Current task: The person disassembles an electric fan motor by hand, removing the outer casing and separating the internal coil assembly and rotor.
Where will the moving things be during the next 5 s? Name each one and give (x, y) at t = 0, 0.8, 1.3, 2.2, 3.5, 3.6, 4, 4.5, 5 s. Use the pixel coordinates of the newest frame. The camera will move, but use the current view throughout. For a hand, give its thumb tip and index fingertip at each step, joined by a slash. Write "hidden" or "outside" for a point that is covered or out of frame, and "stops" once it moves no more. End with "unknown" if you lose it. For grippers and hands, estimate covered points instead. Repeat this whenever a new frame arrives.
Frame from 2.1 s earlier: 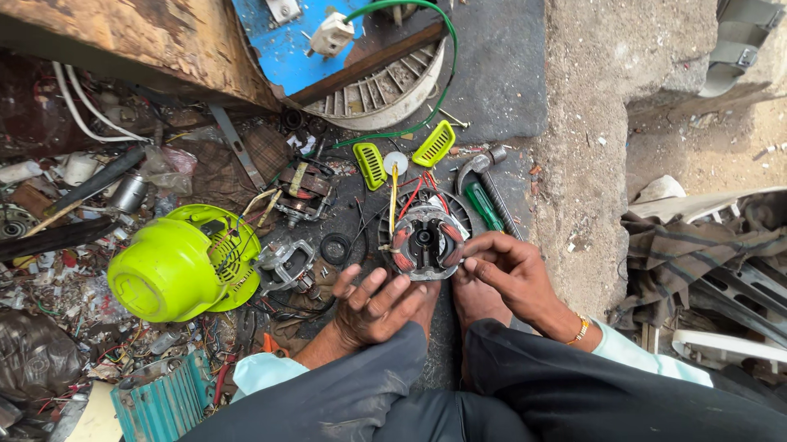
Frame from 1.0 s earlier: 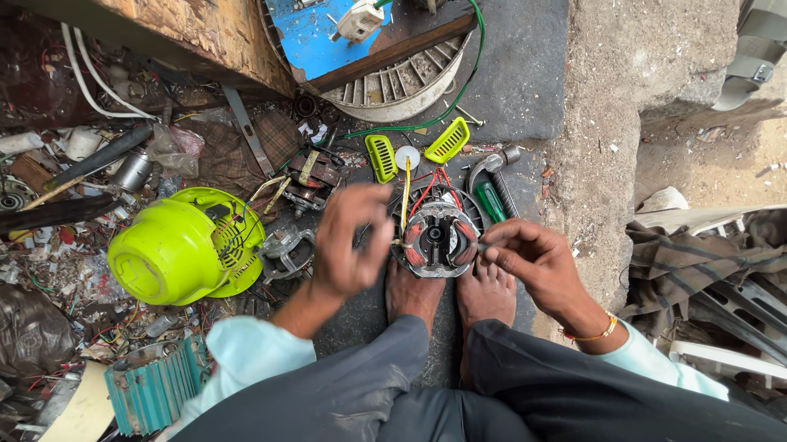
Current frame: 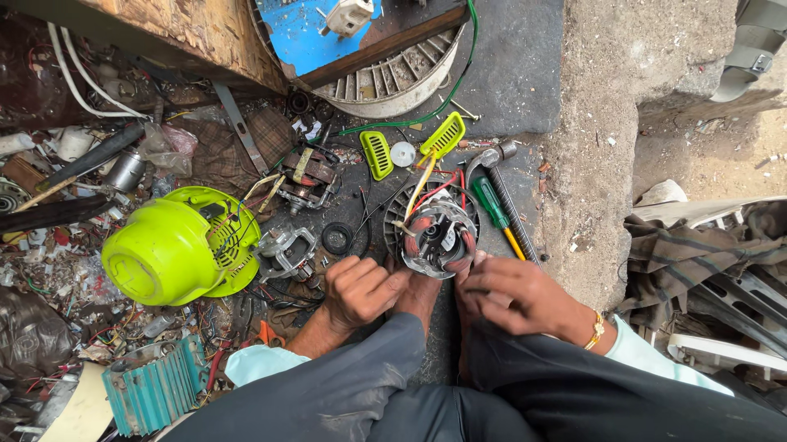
left hand: (400, 275)/(406, 266) (395, 255)/(387, 241) (396, 254)/(388, 238) (393, 256)/(387, 236) (395, 258)/(389, 244) (392, 258)/(387, 246) (396, 256)/(392, 245) (394, 259)/(390, 244) (396, 257)/(386, 242)
right hand: (483, 302)/(465, 284) (483, 300)/(463, 277) (486, 326)/(442, 278) (475, 318)/(433, 224) (476, 294)/(431, 234) (499, 294)/(456, 245) (497, 277)/(488, 267) (498, 259)/(491, 255) (507, 275)/(497, 273)

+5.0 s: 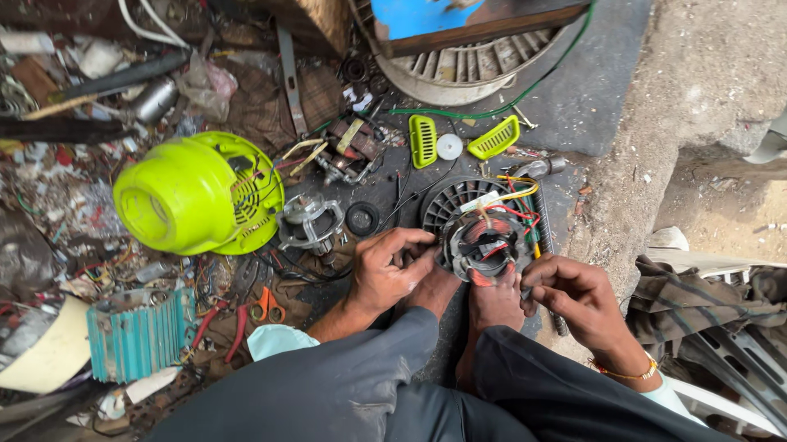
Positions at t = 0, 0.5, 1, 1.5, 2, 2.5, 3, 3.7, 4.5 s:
motor stator with copper coils and lead wires: (484, 244) (497, 249) (486, 247) (477, 243) (477, 245) (484, 244) (496, 247) (501, 251) (483, 245)
left hand: (430, 253)/(425, 236) (438, 262)/(442, 250) (432, 251)/(433, 239) (430, 238)/(431, 225) (429, 254)/(427, 243) (451, 276)/(435, 231) (456, 307)/(487, 230) (497, 272)/(480, 256) (463, 255)/(461, 231)
right hand: (540, 292)/(529, 288) (528, 322)/(518, 315) (545, 286)/(536, 267) (558, 249)/(554, 234) (560, 263)/(555, 251) (535, 268)/(536, 262) (545, 264)/(551, 256) (579, 238)/(572, 223) (524, 250)/(522, 240)

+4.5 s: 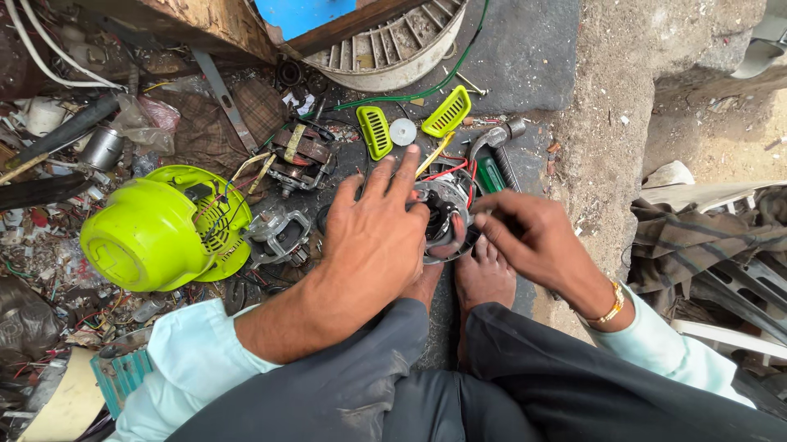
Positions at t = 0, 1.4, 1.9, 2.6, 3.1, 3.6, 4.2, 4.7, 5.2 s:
motor stator with copper coils and lead wires: (439, 222) (436, 215) (438, 216) (436, 219) (431, 221) (456, 236) (449, 226) (429, 231) (429, 229)
left hand: (416, 237)/(412, 214) (427, 212)/(425, 210) (426, 212)/(422, 214) (411, 233)/(418, 212) (453, 249)/(400, 200) (480, 285)/(419, 191) (359, 176)/(425, 170) (393, 199)/(439, 198) (409, 235)/(406, 192)
right hand: (484, 219)/(481, 209) (466, 230)/(460, 224) (474, 223)/(471, 192) (503, 210)/(503, 186) (483, 213)/(477, 192) (527, 202)/(463, 197) (493, 216)/(484, 165) (417, 272)/(444, 191) (472, 181)/(442, 217)

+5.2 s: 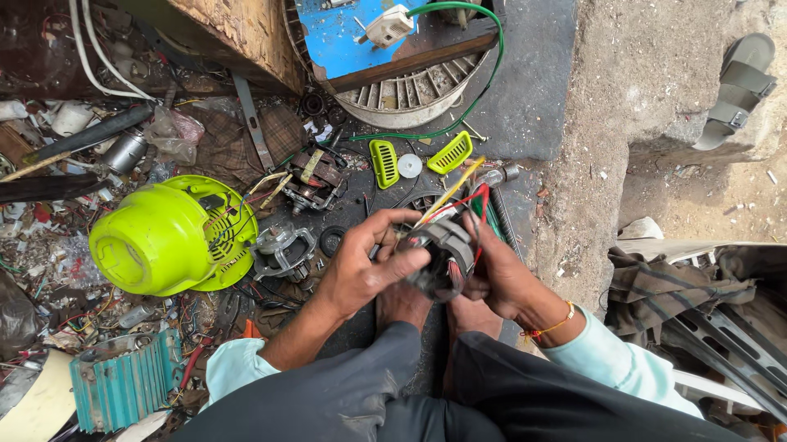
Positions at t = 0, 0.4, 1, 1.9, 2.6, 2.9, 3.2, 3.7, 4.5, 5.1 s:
left hand: (423, 258)/(421, 219) (437, 244)/(417, 231) (437, 230)/(411, 236) (354, 224)/(365, 209) (377, 234)/(394, 218) (394, 278)/(384, 277) (429, 300)/(421, 289) (425, 288)/(412, 269) (426, 295)/(430, 259) (429, 289)/(434, 250)
right hand: (478, 215)/(447, 245) (479, 209)/(469, 249) (473, 214)/(461, 209) (510, 243)/(498, 230) (507, 239)/(496, 222) (502, 263)/(495, 247) (477, 288)/(475, 282) (468, 287)/(463, 282) (471, 284)/(466, 275) (472, 277)/(467, 266)

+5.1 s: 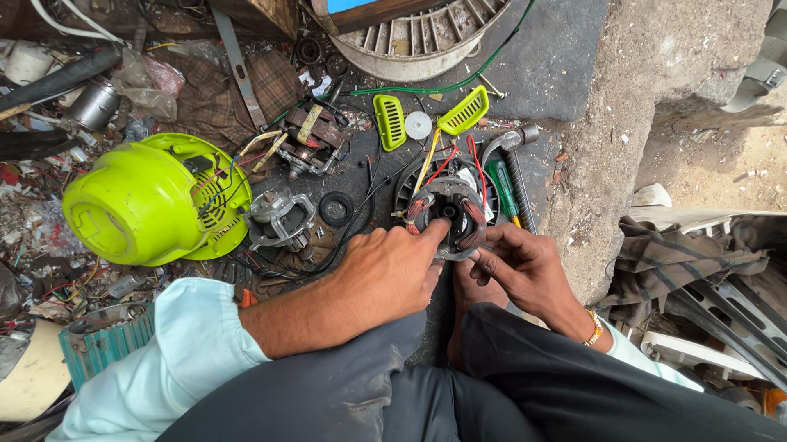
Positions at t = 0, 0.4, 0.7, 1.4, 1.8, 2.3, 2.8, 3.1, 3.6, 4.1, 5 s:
motor stator with copper coils and lead wires: (448, 219) (448, 217) (447, 217) (445, 220) (446, 219) (449, 218) (445, 216) (447, 220) (362, 165) (434, 226) (454, 240)
left hand: (433, 268)/(440, 226) (435, 265)/(441, 226) (434, 262)/(439, 225) (393, 217)/(382, 197) (383, 210)/(383, 229) (420, 189)/(427, 157) (430, 225)/(411, 183) (433, 217)/(421, 185) (313, 159)/(344, 135) (410, 236)/(401, 198) (440, 266)/(425, 226)
right hand: (478, 254)/(472, 242) (490, 239)/(484, 227) (488, 240)/(484, 223) (503, 227)/(495, 210) (492, 212)/(488, 197) (496, 195)/(491, 184) (499, 200)/(488, 196) (499, 205)/(486, 201) (597, 144)/(573, 138) (518, 194)/(506, 185) (502, 234)/(495, 215)

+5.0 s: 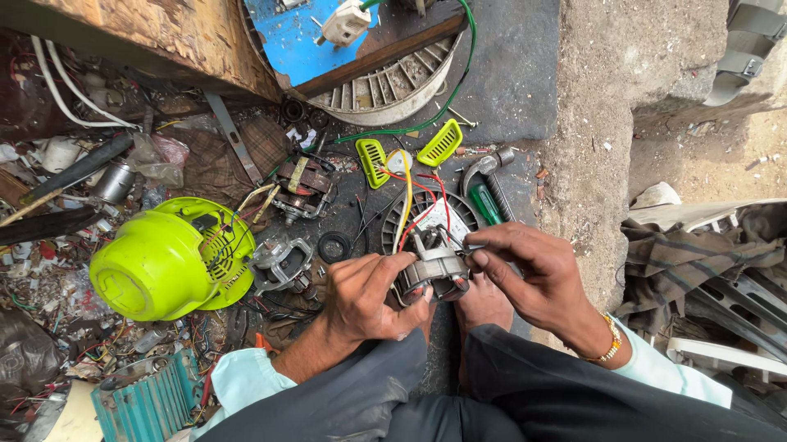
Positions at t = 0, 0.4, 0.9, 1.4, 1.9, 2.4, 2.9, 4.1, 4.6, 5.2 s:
motor stator with copper coils and lead wires: (432, 266) (430, 254) (406, 225) (426, 232) (425, 229) (435, 232) (430, 245) (413, 249) (428, 246) (426, 244)
left hand: (427, 292)/(409, 256) (422, 264)/(399, 246) (381, 221)/(372, 233) (407, 234)/(401, 237) (405, 227)/(400, 232) (402, 224)/(402, 238) (366, 227)/(412, 249) (376, 235)/(382, 249) (394, 251)/(415, 250) (395, 247)/(407, 250)
right hand: (481, 256)/(472, 239) (470, 261)/(471, 243) (473, 228)/(473, 206) (471, 227)/(463, 214) (461, 237)/(461, 225) (461, 233)/(469, 210) (456, 238)/(465, 218) (442, 249)/(437, 207) (448, 236)/(444, 198) (442, 235)/(433, 195)

